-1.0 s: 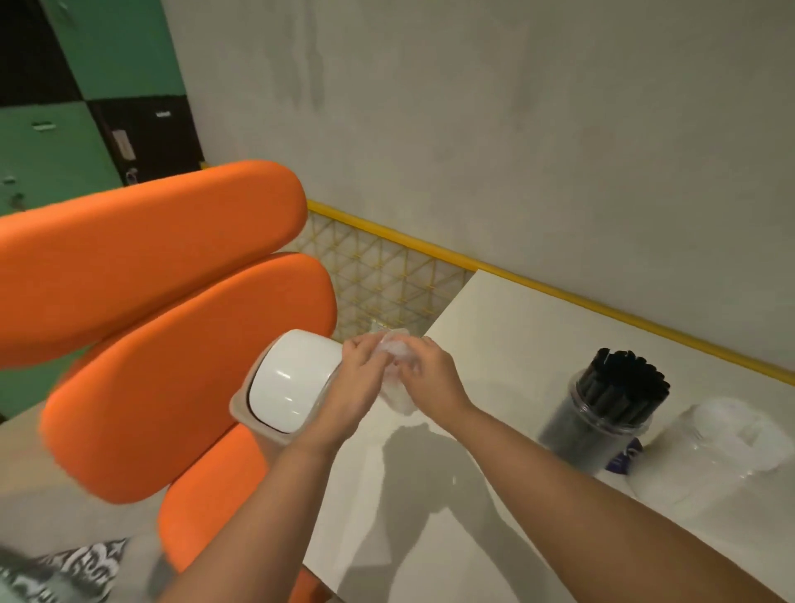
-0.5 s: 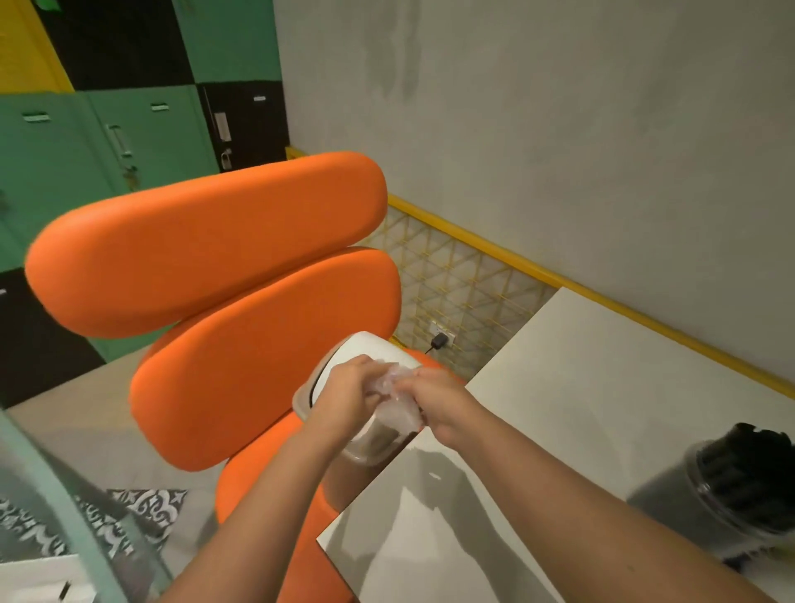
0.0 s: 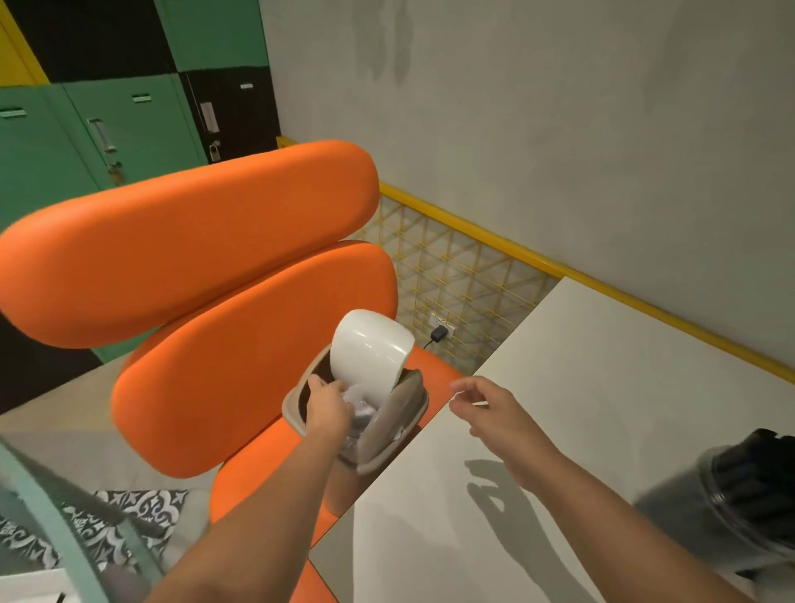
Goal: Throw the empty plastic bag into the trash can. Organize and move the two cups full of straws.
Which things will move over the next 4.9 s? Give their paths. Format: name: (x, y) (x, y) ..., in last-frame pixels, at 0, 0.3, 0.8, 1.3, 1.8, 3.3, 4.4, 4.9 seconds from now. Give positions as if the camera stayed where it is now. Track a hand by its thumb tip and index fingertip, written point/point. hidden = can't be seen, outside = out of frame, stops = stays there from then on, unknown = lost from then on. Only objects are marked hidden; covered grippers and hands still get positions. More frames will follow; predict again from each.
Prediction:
crumpled clear plastic bag: (359, 410) (360, 428) hidden hidden hidden hidden hidden hidden
white trash can swing lid: (370, 354) (366, 348) (354, 386) (354, 386) (354, 386) hidden hidden hidden
clear cup of black straws: (730, 504) (730, 504) (730, 504) (730, 504) (737, 486) (737, 364) stops
left hand: (339, 402)/(338, 389) (354, 415)/(362, 392) (473, 389)/(468, 357) (712, 527)/(688, 417) (758, 538)/(746, 445) (722, 395)/(693, 333) outside outside
right hand: (451, 398)/(444, 386) (482, 418)/(471, 409) (600, 408)/(603, 378) (755, 516)/outside (736, 506)/(781, 478) outside outside outside

